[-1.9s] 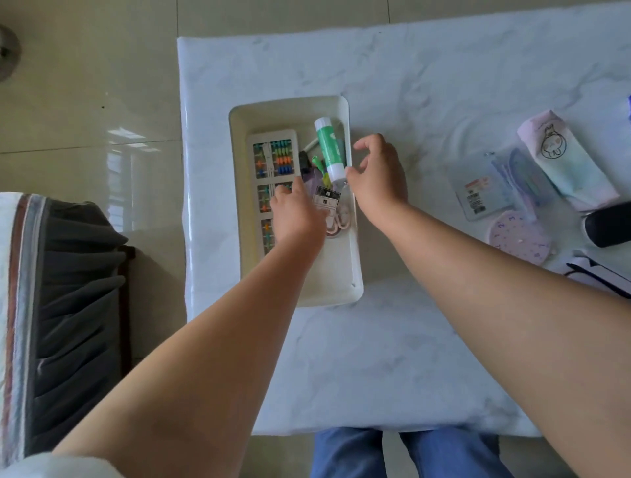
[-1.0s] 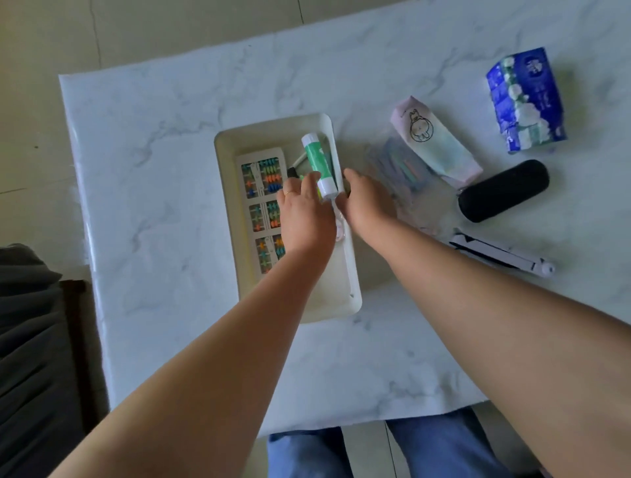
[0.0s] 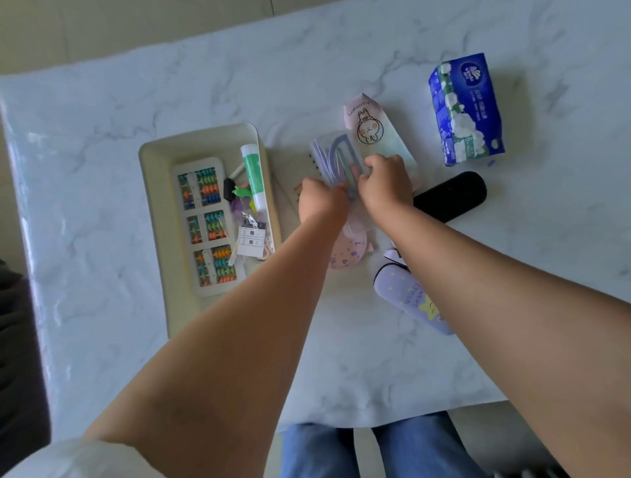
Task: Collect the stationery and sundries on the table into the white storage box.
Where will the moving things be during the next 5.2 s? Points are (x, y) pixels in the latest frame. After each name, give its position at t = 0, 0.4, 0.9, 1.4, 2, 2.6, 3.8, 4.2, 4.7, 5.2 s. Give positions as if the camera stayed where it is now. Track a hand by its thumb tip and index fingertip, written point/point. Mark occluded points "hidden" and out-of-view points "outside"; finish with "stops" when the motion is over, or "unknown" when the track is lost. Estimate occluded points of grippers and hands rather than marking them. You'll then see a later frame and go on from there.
clear ruler set pouch: (338, 166) (259, 148) (198, 190) (204, 224) stops
small spiral notebook: (301, 177) (301, 177) (301, 177) (301, 177) (320, 171) (198, 182) (190, 192) stops
pink round toy clock: (347, 243) (347, 243) (347, 243) (347, 243) (347, 243) hidden (345, 244) (331, 260) (314, 282) (291, 180)
left hand: (340, 182)/(326, 187) (230, 166)/(236, 167) (180, 222)/(180, 195) (249, 183)/(256, 150) (308, 191)/(288, 184) (185, 223)/(170, 200) (334, 257)/(313, 238) (332, 244)/(309, 240) (334, 265)/(311, 256) (311, 217)/(275, 185)
right hand: (366, 169)/(368, 159) (274, 140)/(287, 152) (227, 196)/(221, 185) (315, 149)/(303, 134) (324, 181)/(335, 181) (224, 174)/(218, 166) (355, 228)/(362, 209) (338, 236)/(350, 223) (336, 248)/(342, 247) (308, 161)/(313, 152)

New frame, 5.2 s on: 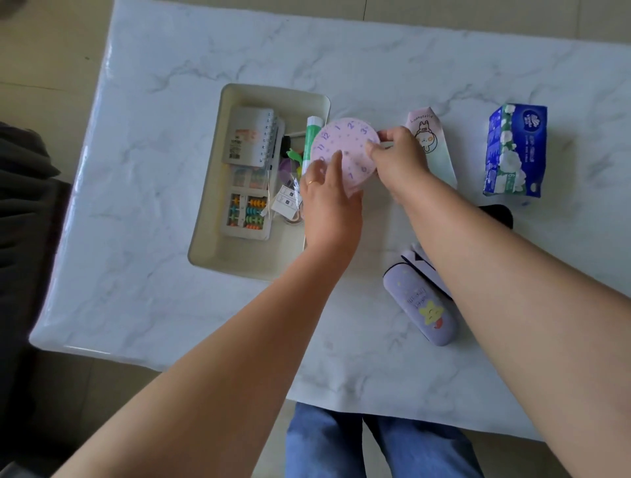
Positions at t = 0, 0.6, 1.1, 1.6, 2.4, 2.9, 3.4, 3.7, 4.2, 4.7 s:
pink round toy clock: (346, 152) (293, 129) (280, 126) (286, 128) stops
pastel rabbit pencil case: (432, 146) (432, 146) (432, 146) (432, 146) (434, 156) (314, 139) (173, 145) (218, 165) (241, 164) (237, 159)
blue tissue pack: (516, 151) (516, 151) (516, 151) (516, 151) (507, 137) (371, 128) (253, 233) (246, 256) (257, 258) (250, 254)
left hand: (354, 187)/(334, 148) (285, 162)/(300, 137) (284, 166)/(299, 121) (360, 160)/(374, 123) (429, 192)/(425, 190) (313, 178)/(305, 160) (160, 191)/(147, 155) (195, 201)/(187, 162) (228, 211)/(216, 159) (335, 234)/(349, 201)
right hand: (367, 141)/(372, 136) (362, 142)/(344, 121) (406, 169)/(394, 148) (445, 177)/(437, 156) (493, 172)/(513, 163) (411, 167)/(389, 130) (299, 206)/(268, 198) (285, 242)/(254, 224) (279, 232)/(253, 225) (373, 235)/(362, 207)

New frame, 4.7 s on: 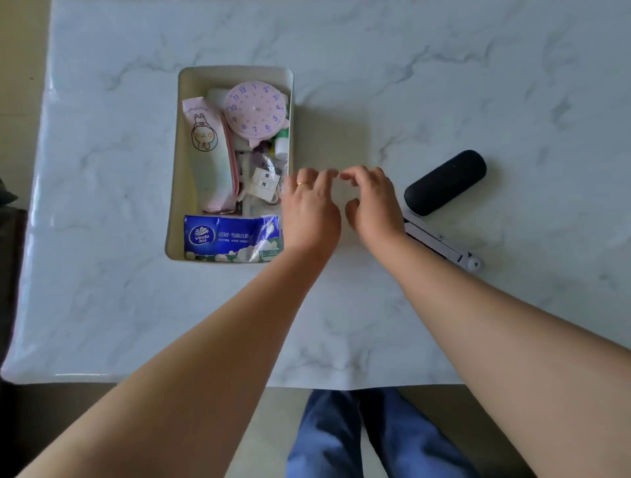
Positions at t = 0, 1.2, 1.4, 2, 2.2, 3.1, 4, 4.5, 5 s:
white storage box: (232, 165) (232, 165) (232, 165) (232, 165) (232, 165) (232, 165) (232, 165) (232, 165) (259, 174)
purple star glasses case: hidden (350, 203) (277, 158) (241, 163) (249, 164) (253, 169) stops
lilac folding stand: (441, 241) (384, 206) (312, 169) (268, 159) (273, 159) (278, 166) stops
black and white glasses case: (445, 182) (445, 182) (445, 182) (445, 182) (445, 182) (447, 181) (274, 104) (212, 149) (214, 146)
left hand: (322, 205)/(331, 170) (351, 195)/(341, 201) (274, 152)/(267, 163) (236, 174)/(212, 130) (242, 174)/(236, 129) (419, 185)/(409, 172) (215, 143)/(234, 131) (182, 170)/(178, 138) (219, 168)/(203, 123)
right hand: (360, 202)/(344, 176) (374, 188)/(387, 194) (305, 155)/(323, 153) (286, 154)/(284, 128) (283, 161)/(278, 146) (448, 185)/(486, 176) (258, 100)/(276, 105) (248, 135)/(258, 116) (295, 133)/(309, 142)

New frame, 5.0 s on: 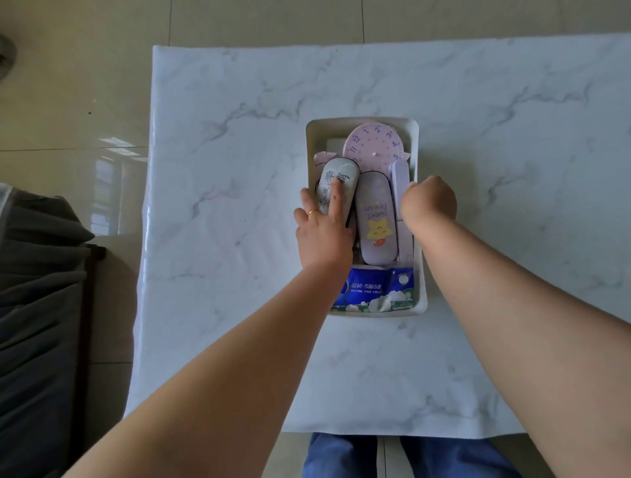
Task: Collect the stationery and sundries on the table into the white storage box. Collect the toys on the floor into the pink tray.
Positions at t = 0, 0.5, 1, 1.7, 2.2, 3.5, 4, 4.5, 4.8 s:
white storage box: (365, 217) (306, 160) (280, 102) (253, 95) (253, 95) hidden hidden hidden hidden
black and white glasses case: (336, 195) (278, 68) (278, 68) (278, 68) hidden hidden hidden hidden hidden
left hand: (346, 218)/(334, 176) (277, 154)/(300, 105) (273, 151)/(273, 123) (356, 173)/(345, 130) outside outside outside outside outside
right hand: (422, 182)/(428, 189) (344, 200)/(331, 200) (289, 147)/(275, 141) (363, 164)/(381, 155) outside outside outside outside outside

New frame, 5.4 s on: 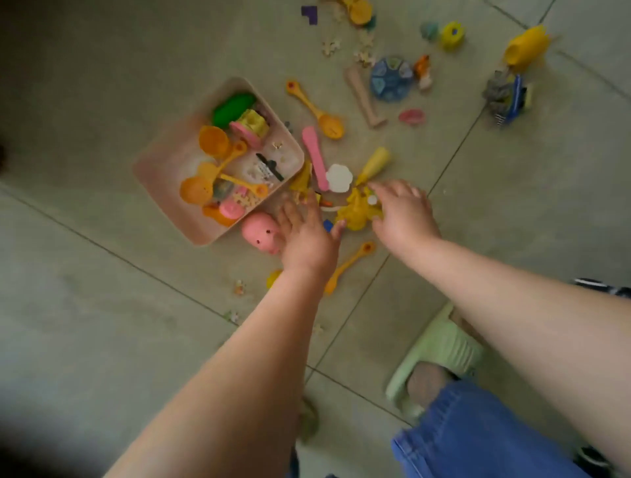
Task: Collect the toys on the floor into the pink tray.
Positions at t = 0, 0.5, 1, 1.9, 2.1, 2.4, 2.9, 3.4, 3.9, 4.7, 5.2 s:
yellow toy with blue base and green top: (357, 210) (357, 210) (373, 218) (254, 155) (239, 162) (201, 181) (190, 195) (187, 201) stops
pale yellow toy bottle: (374, 165) (374, 165) (374, 165) (382, 185) (361, 141) (256, 151) (215, 177) (223, 197) stops
pink rubber animal toy: (263, 233) (263, 233) (263, 233) (263, 233) (263, 233) (263, 233) (263, 233) (263, 233) (266, 253) (262, 194) (262, 194)
left hand: (340, 217)/(306, 188) (337, 221)/(329, 202) (364, 231)/(374, 192) (271, 164)/(237, 158) (254, 162)/(214, 161) (217, 171)/(190, 175) (190, 210)/(174, 201) (239, 215)/(233, 217) (246, 244)/(253, 243) (264, 221)/(275, 213) (303, 191)/(302, 171)
right hand: (379, 214)/(371, 179) (363, 193)/(350, 175) (372, 167)/(359, 166) (380, 187)/(388, 166) (355, 151)/(362, 117) (241, 150)/(249, 141) (221, 175)/(212, 157) (255, 219)/(271, 223) (246, 238)/(262, 240) (277, 137)/(276, 121) (317, 159)/(325, 139)

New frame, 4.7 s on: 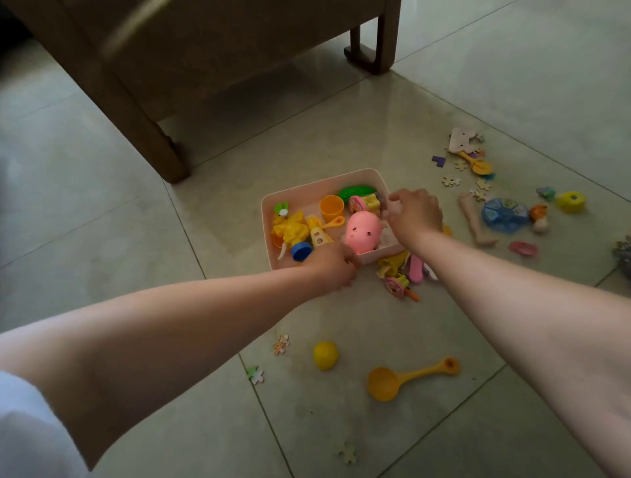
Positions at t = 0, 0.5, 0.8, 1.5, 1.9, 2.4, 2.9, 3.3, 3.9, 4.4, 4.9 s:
pink toy watch: (416, 269) (416, 269) (425, 243) (419, 190) (404, 207) (404, 207) (404, 207) (404, 207) (404, 207) (404, 207) hidden
small yellow toy figure: (392, 264) (392, 264) (403, 258) (385, 203) (360, 210) (332, 216) stops
small pink and yellow round toy: (397, 286) (397, 286) (397, 286) (397, 286) (397, 286) (397, 286) (418, 278) (352, 206) (354, 204) (354, 204) hidden
orange toy fork: (427, 208) (427, 208) (427, 208) (427, 208) (427, 208) (426, 201) (448, 184) (391, 187) (391, 217) stops
white flower-shaped toy: (431, 272) (431, 272) (431, 272) (431, 272) (431, 272) (431, 272) (431, 272) (431, 272) (431, 272) (448, 270) (344, 186)
small orange toy stick: (412, 296) (412, 296) (412, 296) (412, 296) (412, 296) (412, 296) (412, 296) (412, 296) (412, 296) (430, 291) hidden
left hand: (349, 268)/(362, 266) (395, 264)/(399, 249) (409, 270)/(397, 268) (376, 193)/(377, 207) (341, 203)/(319, 209) (423, 302)/(429, 277) (416, 282)/(418, 273) (361, 204)/(349, 193) (425, 299)/(424, 283) (424, 287)/(418, 281) (311, 196)/(305, 196)
right hand: (391, 206)/(394, 198) (416, 247)/(429, 237) (404, 248)/(426, 249) (402, 203)/(404, 206) (409, 206)/(411, 198) (432, 221)/(417, 217) (417, 211)/(423, 203) (369, 212)/(373, 200) (433, 276)/(434, 258) (432, 270)/(440, 256) (342, 189)/(346, 188)

